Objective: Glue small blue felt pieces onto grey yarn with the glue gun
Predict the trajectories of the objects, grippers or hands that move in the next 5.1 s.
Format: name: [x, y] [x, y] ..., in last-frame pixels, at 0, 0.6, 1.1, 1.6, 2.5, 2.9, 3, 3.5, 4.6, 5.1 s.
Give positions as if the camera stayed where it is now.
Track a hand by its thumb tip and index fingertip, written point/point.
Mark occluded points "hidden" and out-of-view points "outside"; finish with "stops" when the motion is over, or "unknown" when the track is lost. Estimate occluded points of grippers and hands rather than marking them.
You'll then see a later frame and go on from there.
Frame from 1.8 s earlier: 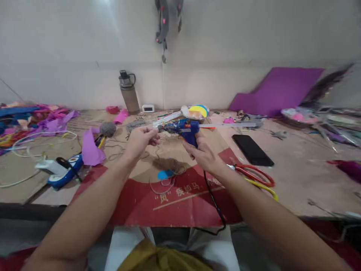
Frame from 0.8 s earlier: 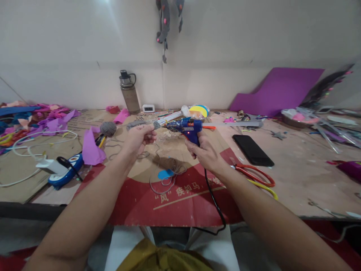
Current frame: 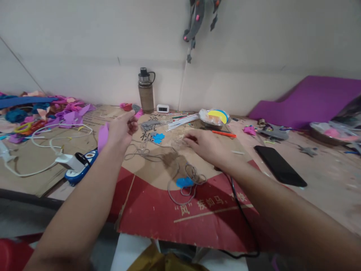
blue hot glue gun: [203, 146] [215, 151] stops
grey yarn strand: [175, 166] [174, 165] [176, 166] [183, 171] stops
small grey felt star: hidden [152, 128] [159, 120] [171, 136] [174, 142] [176, 140] [175, 140] [174, 141] [171, 144] [175, 141]
small grey felt star: [144, 152] [144, 152] [144, 152] hidden hidden hidden hidden [167, 151] [164, 154] [169, 149]
left hand: [135, 112]/[132, 115] [135, 113]/[133, 117] [155, 122]/[154, 123] [169, 136]/[167, 140] [173, 142]/[170, 144] [171, 147]/[168, 143] [168, 150]/[168, 145] [164, 151]/[168, 144] [160, 152]/[164, 150] [164, 152]/[163, 154]
right hand: [186, 139]/[185, 144] [154, 135]/[152, 132] [163, 124]/[162, 123] [176, 136]/[178, 133] [176, 141]/[178, 144] [179, 139]/[181, 143] [179, 140]/[181, 144] [178, 142]/[180, 144] [175, 144]/[176, 148] [178, 141]/[180, 145]

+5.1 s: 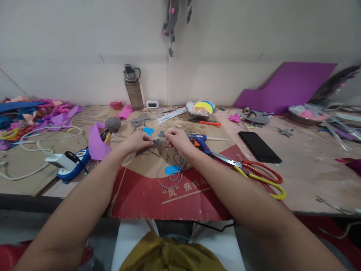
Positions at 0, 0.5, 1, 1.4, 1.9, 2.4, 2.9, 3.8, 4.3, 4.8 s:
small grey felt star: [162, 134] [160, 134] [156, 132] [150, 135] [150, 136] [147, 139] [146, 140] [142, 138] stops
left hand: [153, 145]/[152, 147] [156, 145]/[152, 149] [148, 146]/[151, 145] [143, 146]/[146, 142] [142, 144]/[144, 145] [143, 144]/[142, 146] [140, 145]/[141, 147] [138, 145]/[139, 142] [133, 143]/[135, 141] [135, 142]/[137, 144]
right hand: [165, 134]/[167, 138] [164, 134]/[165, 138] [159, 132]/[160, 136] [154, 134]/[155, 137] [153, 135]/[154, 138] [151, 139]/[151, 142] [150, 140]/[150, 143] [148, 139]/[147, 142] [144, 139]/[143, 141] [145, 137]/[144, 139]

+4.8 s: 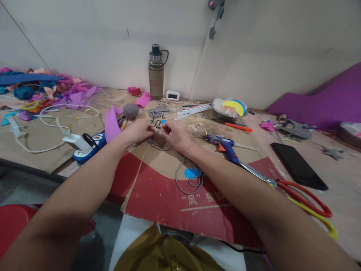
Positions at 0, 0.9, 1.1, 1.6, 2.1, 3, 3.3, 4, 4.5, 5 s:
small grey felt star: [159, 129] [162, 130] [162, 129] [162, 128] [161, 127] [162, 127] [162, 127] [162, 127] [169, 126] [173, 130]
left hand: [153, 133]/[153, 134] [155, 134]/[155, 136] [156, 133]/[156, 135] [156, 130]/[156, 128] [157, 129]/[157, 127] [158, 128]/[157, 127] stops
right hand: [164, 130]/[163, 131] [167, 132]/[166, 133] [166, 128]/[166, 130] [164, 128]/[164, 132] [164, 127]/[164, 131] [164, 126]/[164, 131] [164, 126]/[164, 131] [163, 127]/[164, 133] [169, 127]/[165, 129] [169, 136]/[170, 135]

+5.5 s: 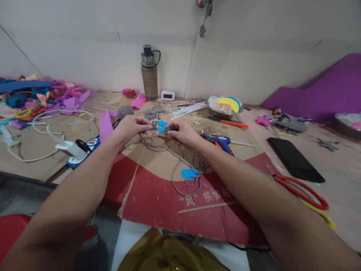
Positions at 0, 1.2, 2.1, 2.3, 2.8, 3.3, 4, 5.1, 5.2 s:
small grey felt star: [168, 129] [171, 122] [173, 117] [174, 118] [172, 123] [166, 129] [171, 129] [162, 128] [160, 127]
left hand: [154, 128]/[152, 126] [156, 126]/[157, 127] [154, 130]/[159, 129] [154, 130]/[160, 130] [152, 120]/[151, 118] [143, 120]/[140, 118] [152, 122]/[152, 121] [157, 130]/[158, 129] [158, 130]/[159, 128]
right hand: [168, 133]/[166, 131] [176, 125]/[173, 123] [178, 121]/[175, 119] [179, 121]/[177, 119] [172, 125]/[171, 123] [168, 132]/[167, 128] [175, 131]/[174, 130] [164, 128]/[164, 127] [163, 129]/[163, 127]

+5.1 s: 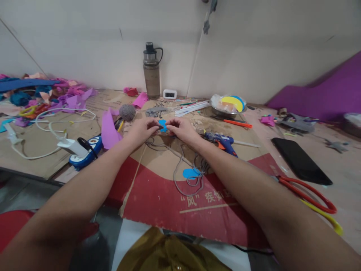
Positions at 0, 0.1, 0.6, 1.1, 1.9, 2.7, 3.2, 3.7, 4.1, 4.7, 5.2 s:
small grey felt star: [164, 126] [162, 126] [163, 126] [159, 129] [158, 131] [166, 133] [182, 128] [187, 134] [184, 136] [181, 132] [185, 125]
left hand: [159, 129]/[160, 128] [160, 129]/[160, 127] [156, 132]/[158, 129] [152, 132]/[155, 133] [155, 130]/[151, 135] [157, 128]/[153, 130] [154, 126]/[158, 126] [152, 131]/[160, 131] [154, 130]/[161, 130] [160, 119]/[157, 122] [163, 122]/[158, 126]
right hand: [166, 127]/[166, 126] [165, 128]/[165, 126] [166, 126]/[167, 128] [162, 128]/[163, 130] [163, 133]/[161, 135] [165, 137]/[166, 134] [184, 128]/[182, 129] [189, 131]/[186, 133] [186, 134]/[182, 135] [176, 135]/[182, 135] [180, 130]/[186, 131]

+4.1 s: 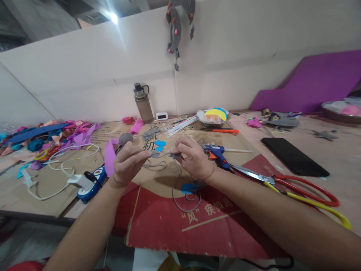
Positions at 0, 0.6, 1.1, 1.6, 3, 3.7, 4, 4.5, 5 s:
grey yarn strand: [177, 176] [180, 176] [180, 176] [179, 175] [180, 177] [184, 174] [184, 173] [182, 174] [182, 176]
small grey felt star: [175, 155] [173, 151] [174, 145] [177, 141] [172, 137] [177, 140] [184, 141] [180, 146] [177, 146]
small grey felt star: hidden hidden hidden hidden [179, 153] [184, 155] [184, 155] [186, 156] [187, 157]
left hand: [148, 155]/[152, 155] [153, 144]/[152, 146] [156, 146]/[153, 150] [157, 145]/[154, 148] [169, 139]/[166, 139] [179, 136]/[175, 141] [179, 139]/[174, 144] [181, 148]/[173, 155] [177, 147]/[173, 151]
right hand: [177, 153]/[173, 155] [169, 155]/[175, 154] [170, 150]/[177, 150] [173, 146]/[179, 145] [179, 143]/[177, 141] [182, 143]/[184, 144] [189, 144]/[188, 143] [185, 150]/[181, 148] [185, 146]/[181, 145]

